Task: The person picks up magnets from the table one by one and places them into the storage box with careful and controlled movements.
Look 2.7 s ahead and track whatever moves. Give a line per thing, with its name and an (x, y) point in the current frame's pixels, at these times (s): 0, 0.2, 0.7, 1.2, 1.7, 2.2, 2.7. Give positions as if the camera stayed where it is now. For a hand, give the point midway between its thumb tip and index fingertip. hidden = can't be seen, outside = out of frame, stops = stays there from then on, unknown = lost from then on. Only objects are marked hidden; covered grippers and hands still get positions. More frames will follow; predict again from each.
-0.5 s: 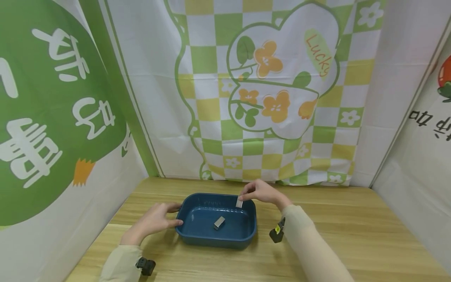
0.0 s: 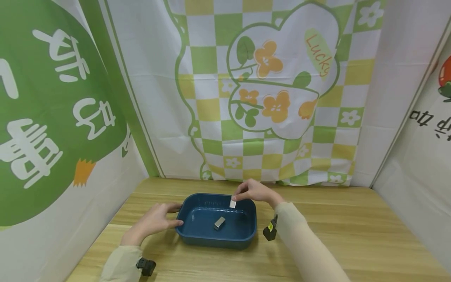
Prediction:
small silver rectangular magnet: (233, 204) (230, 204) (224, 204) (219, 205) (218, 210) (222, 226) (222, 226)
right hand: (227, 197) (224, 197) (219, 198) (214, 199) (213, 204) (217, 201) (223, 197)

